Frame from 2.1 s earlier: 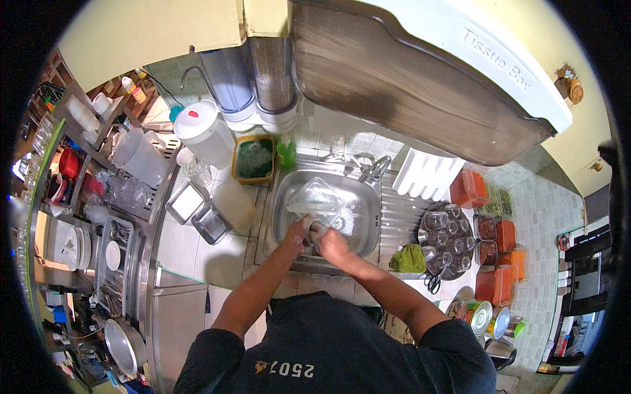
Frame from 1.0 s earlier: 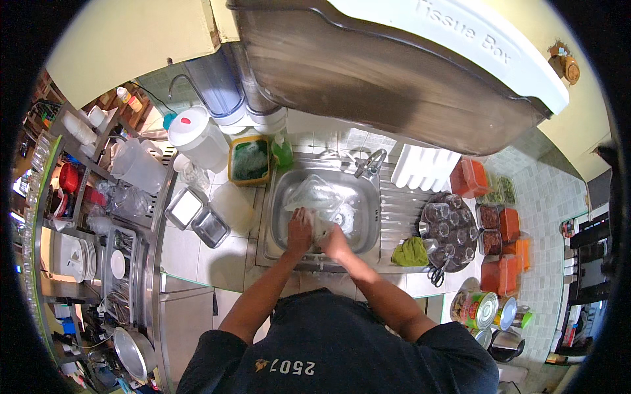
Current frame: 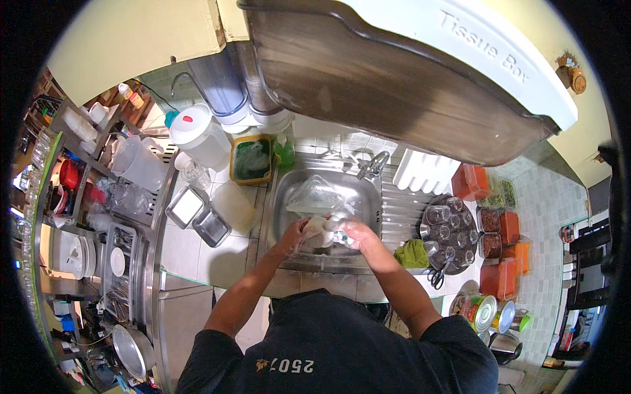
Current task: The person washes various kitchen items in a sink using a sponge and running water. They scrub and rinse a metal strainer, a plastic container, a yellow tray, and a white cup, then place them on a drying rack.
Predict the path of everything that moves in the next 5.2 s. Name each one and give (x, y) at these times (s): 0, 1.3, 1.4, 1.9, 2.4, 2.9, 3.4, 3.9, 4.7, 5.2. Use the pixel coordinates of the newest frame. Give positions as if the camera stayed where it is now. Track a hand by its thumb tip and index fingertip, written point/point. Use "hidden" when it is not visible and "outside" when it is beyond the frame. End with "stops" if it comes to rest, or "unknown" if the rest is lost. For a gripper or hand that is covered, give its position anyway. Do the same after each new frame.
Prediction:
yellow and green sponge: (342, 236) (282, 179) (259, 169) stops
small white cup: (314, 232) (303, 233) (300, 236) (310, 223) (332, 187) (338, 191) hidden hidden hidden hidden
left hand: (320, 233)/(320, 219) (297, 233)/(295, 226) (295, 232)/(296, 228) (307, 217)/(309, 212) (338, 196)/(334, 178) (347, 183)/(347, 183) (330, 178)/(334, 177) (341, 178)/(331, 178) (338, 170)/(339, 172) (334, 175)/(334, 178)
right hand: (335, 222)/(326, 218) (285, 185)/(282, 178) (261, 175)/(259, 165) (347, 192)/(354, 190) (341, 182)/(341, 183) (349, 186)/(344, 185) (327, 175)/(326, 181) (348, 181)/(339, 183) (342, 172)/(339, 175) (323, 180)/(325, 181)

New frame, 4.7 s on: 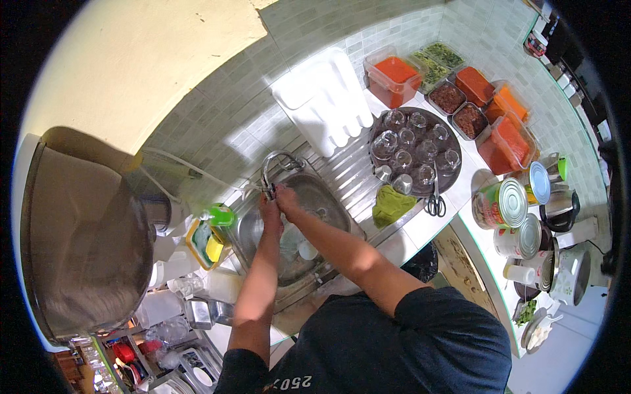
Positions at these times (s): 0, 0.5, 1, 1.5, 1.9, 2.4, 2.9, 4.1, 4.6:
small white cup: hidden hidden hidden hidden hidden hidden hidden (286, 208) (254, 236)
small white cup: (308, 250) (308, 250) (308, 250) (308, 250) (308, 250) (308, 250) (308, 250) (315, 243) (274, 212)
left hand: (268, 192)/(272, 190) (268, 198)/(273, 197) (272, 195)/(277, 194) (268, 194)/(278, 192) (267, 191)/(279, 189) (264, 194)/(278, 193) (266, 196)/(278, 194) (279, 192)/(284, 198) (260, 229)/(254, 226)
right hand: (271, 191)/(274, 192) (267, 207)/(271, 204) (272, 195)/(274, 200) (272, 195)/(275, 197) (272, 196)/(276, 194) (269, 200)/(272, 195) (273, 203)/(275, 198) (311, 252)/(316, 229) (276, 220)/(271, 204)

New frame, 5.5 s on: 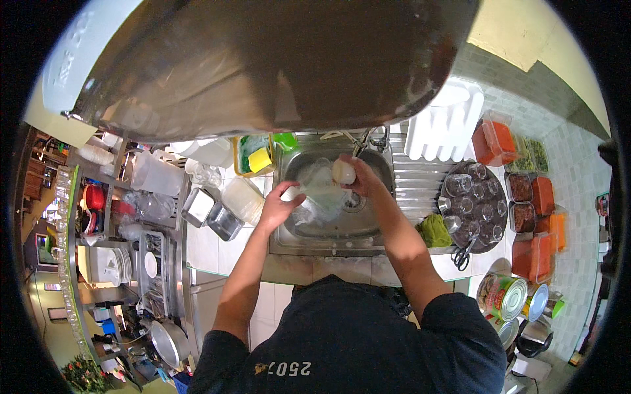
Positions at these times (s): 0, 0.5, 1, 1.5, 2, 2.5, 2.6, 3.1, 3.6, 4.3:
small white cup: (291, 194) (286, 207) (301, 211) (305, 213) (335, 180) (327, 183) (325, 179) (319, 171) (314, 180) (350, 161)
small white cup: (343, 171) (342, 167) (340, 169) (347, 169) (354, 166) (347, 164) (345, 164) (337, 168) (344, 156) (373, 194)
left hand: (302, 197)/(297, 184) (295, 215)/(291, 193) (308, 214)/(300, 196) (312, 206)/(307, 194) (333, 165)/(336, 165) (323, 177)/(325, 172) (319, 167)/(324, 168) (317, 160)/(318, 156) (320, 177)/(317, 165) (360, 165)/(357, 157)
right hand: (344, 158)/(339, 161) (333, 171)/(334, 158) (333, 164)/(334, 161) (349, 157)/(343, 158) (353, 155)/(351, 162) (342, 158)/(344, 160) (338, 159)/(340, 161) (328, 158)/(328, 160) (328, 158)/(342, 155) (378, 182)/(367, 181)

